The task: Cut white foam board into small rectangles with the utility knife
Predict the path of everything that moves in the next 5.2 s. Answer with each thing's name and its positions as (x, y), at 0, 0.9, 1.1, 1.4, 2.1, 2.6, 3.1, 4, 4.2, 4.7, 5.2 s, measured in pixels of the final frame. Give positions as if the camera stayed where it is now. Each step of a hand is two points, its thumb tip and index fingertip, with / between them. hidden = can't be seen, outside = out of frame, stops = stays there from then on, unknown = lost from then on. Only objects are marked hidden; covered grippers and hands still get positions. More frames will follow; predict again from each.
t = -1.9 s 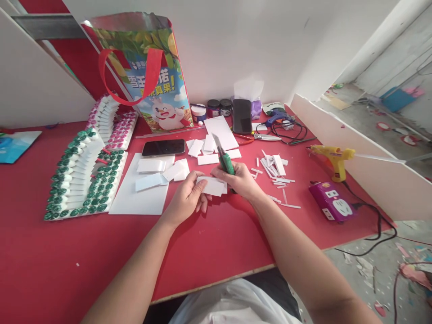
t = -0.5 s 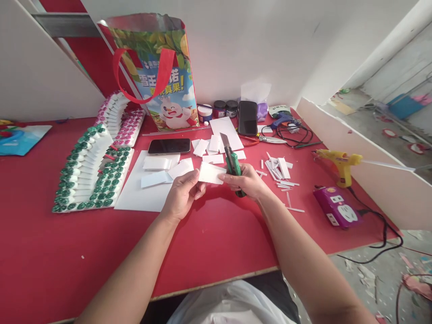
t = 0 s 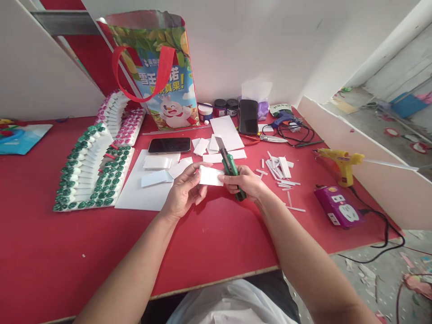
green utility knife: (229, 167) (231, 170) (230, 170) (229, 170) (231, 166) (227, 165) (229, 166) (222, 168) (224, 167) (243, 177) (241, 182)
small white foam rectangle: (211, 176) (214, 177) (213, 177) (211, 177) (212, 170) (209, 170) (221, 190) (221, 192) (222, 193) (221, 191) (223, 186)
left hand: (203, 171)/(211, 165) (214, 177)/(212, 173) (213, 174)/(212, 172) (220, 181)/(211, 172) (210, 172)/(205, 161) (205, 174)/(204, 176) (219, 185)/(216, 187) (219, 196)/(222, 195) (219, 196)/(222, 195) (222, 200)/(224, 193) (229, 193)/(226, 186)
right hand: (217, 181)/(230, 179) (218, 177)/(233, 179) (217, 176)/(233, 179) (216, 177)/(229, 179) (217, 175)/(230, 178) (217, 176)/(222, 178) (215, 185)/(230, 184) (218, 185)/(226, 186) (218, 185)/(227, 182) (233, 188)/(239, 192) (248, 190)/(241, 189)

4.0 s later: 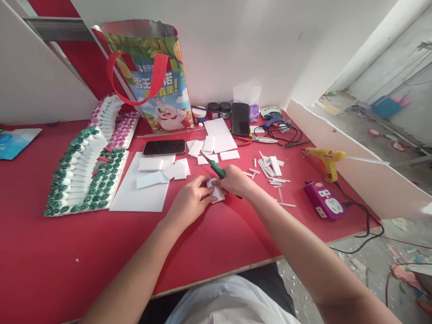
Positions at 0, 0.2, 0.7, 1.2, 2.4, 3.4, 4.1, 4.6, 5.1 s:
green utility knife: (216, 167) (219, 167) (236, 175) (235, 180) (226, 181) (240, 201) (235, 183) (227, 181) (227, 180)
left hand: (214, 194)/(217, 193) (214, 194)/(217, 193) (217, 199)/(219, 192) (223, 191)/(220, 185) stops
right hand: (213, 184)/(221, 185) (213, 184)/(221, 181) (227, 186)/(233, 189) (241, 187)/(235, 187) (242, 194)/(231, 179) (265, 226)/(245, 199) (245, 195)/(237, 177) (236, 191)/(230, 176) (237, 191)/(228, 178)

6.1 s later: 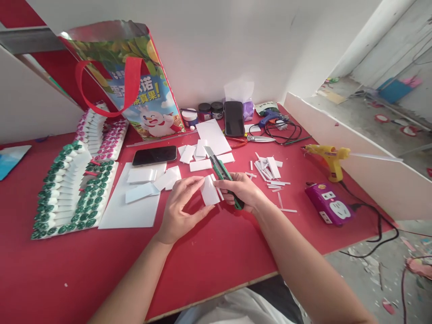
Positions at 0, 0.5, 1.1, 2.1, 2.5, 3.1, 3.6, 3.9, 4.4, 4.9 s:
small white foam rectangle: (209, 191) (207, 194) (201, 187) (209, 187) (205, 193) (208, 190) (204, 191) (202, 195) (196, 191) (203, 193)
white foam board piece: (211, 192) hidden hidden (208, 190) (203, 194) (205, 191) hidden hidden hidden hidden
thin white foam strip: (218, 188) (227, 191) (238, 150) stops
left hand: (210, 202)/(207, 178) (208, 206)/(207, 179) (207, 196)/(196, 169) (199, 200)/(197, 175) (199, 202)/(198, 181) (194, 196)/(198, 182) (193, 193)/(193, 192) (196, 196)/(199, 189) (190, 190)/(189, 187) (194, 190)/(195, 183)
right hand: (211, 184)/(225, 186) (222, 176)/(233, 179) (209, 184)/(221, 190) (218, 186)/(230, 185) (213, 189)/(225, 191) (216, 186)/(226, 185) (212, 186)/(219, 187) (209, 191)/(219, 192) (208, 186)/(215, 186) (209, 188)/(221, 189)

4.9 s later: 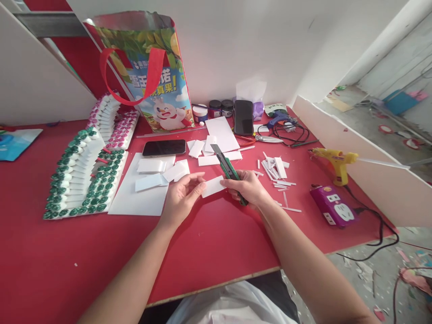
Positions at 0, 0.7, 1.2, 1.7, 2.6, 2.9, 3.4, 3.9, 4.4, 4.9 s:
green utility knife: (228, 170) (227, 173) (226, 173) (237, 166) (227, 183) (225, 183) (225, 185) (232, 193) (239, 193) (225, 182)
left hand: (205, 183)/(205, 177) (214, 192)/(217, 190) (215, 192)/(218, 189) (211, 188)/(215, 188) (211, 187)/(214, 189) (210, 187)/(214, 189) (211, 187)/(212, 188) (207, 186)/(213, 185) (206, 187)/(212, 185) (211, 186)/(213, 187)
right hand: (220, 182)/(231, 184) (221, 185)/(231, 187) (221, 186)/(233, 188) (232, 168)/(241, 179) (238, 195)/(231, 180) (238, 194)/(230, 182) (242, 198)/(233, 192) (250, 210)/(239, 196) (253, 203)/(246, 198) (236, 191)/(231, 187)

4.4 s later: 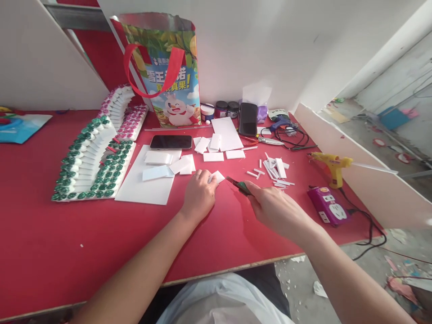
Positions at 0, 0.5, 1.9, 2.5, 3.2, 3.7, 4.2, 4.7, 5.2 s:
green utility knife: (242, 187) (229, 176) (246, 170) (248, 163) (235, 165) (277, 155) (236, 164) (231, 167) (232, 168)
small white foam rectangle: (216, 178) (216, 177) (220, 175) (223, 179) (224, 181) (225, 182) (218, 178) stops
short white foam sliver: hidden hidden (227, 172) (229, 176) (232, 181) hidden hidden hidden hidden
left hand: (211, 180)/(216, 180) (216, 180)/(217, 181) (217, 180)/(221, 166) (218, 185)/(228, 171) (220, 187)/(231, 176) (223, 188)/(230, 169) (219, 184)/(216, 155) (215, 182)/(207, 155) (216, 181)/(208, 156)
right hand: (255, 197)/(248, 193) (240, 185)/(235, 182) (236, 169)/(243, 177) (239, 170)/(248, 174) (235, 179)/(237, 183) (257, 163)/(262, 166) (224, 173)/(233, 172) (224, 178)/(226, 173) (224, 181)/(228, 174)

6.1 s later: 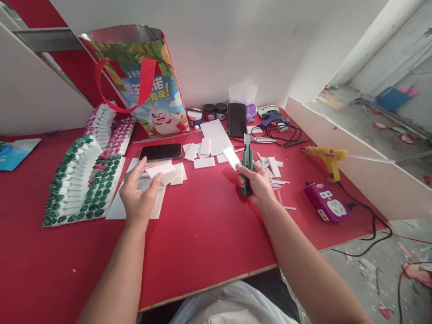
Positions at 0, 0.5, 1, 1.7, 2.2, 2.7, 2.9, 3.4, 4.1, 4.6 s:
green utility knife: (247, 162) (249, 161) (251, 159) (248, 160) (221, 163) (222, 163) (240, 152) (245, 153) (216, 172) (227, 162)
small white foam rectangle: (232, 158) (234, 158) (235, 155) (232, 156) (203, 169) (207, 176) (222, 156) (228, 153) (205, 188) (211, 168)
white foam board piece: (204, 163) (204, 163) (207, 162) (195, 167) (187, 167) (196, 174) (201, 172) (202, 175) (204, 197) (204, 175)
left hand: (161, 173)/(145, 156) (179, 177)/(171, 169) (203, 166)/(205, 164) (198, 168)/(191, 166) (196, 170)/(195, 165) (193, 169)/(196, 164) (192, 170)/(193, 163) (192, 170)/(191, 166) (203, 181)/(200, 170) (201, 180)/(202, 165)
right hand: (235, 164)/(245, 168) (238, 163)/(248, 167) (239, 160)/(246, 163) (235, 164)/(244, 167) (208, 169)/(218, 169) (214, 174)/(223, 176) (228, 160)/(233, 160) (233, 157)/(238, 157) (212, 186)/(222, 185) (216, 171)/(223, 171)

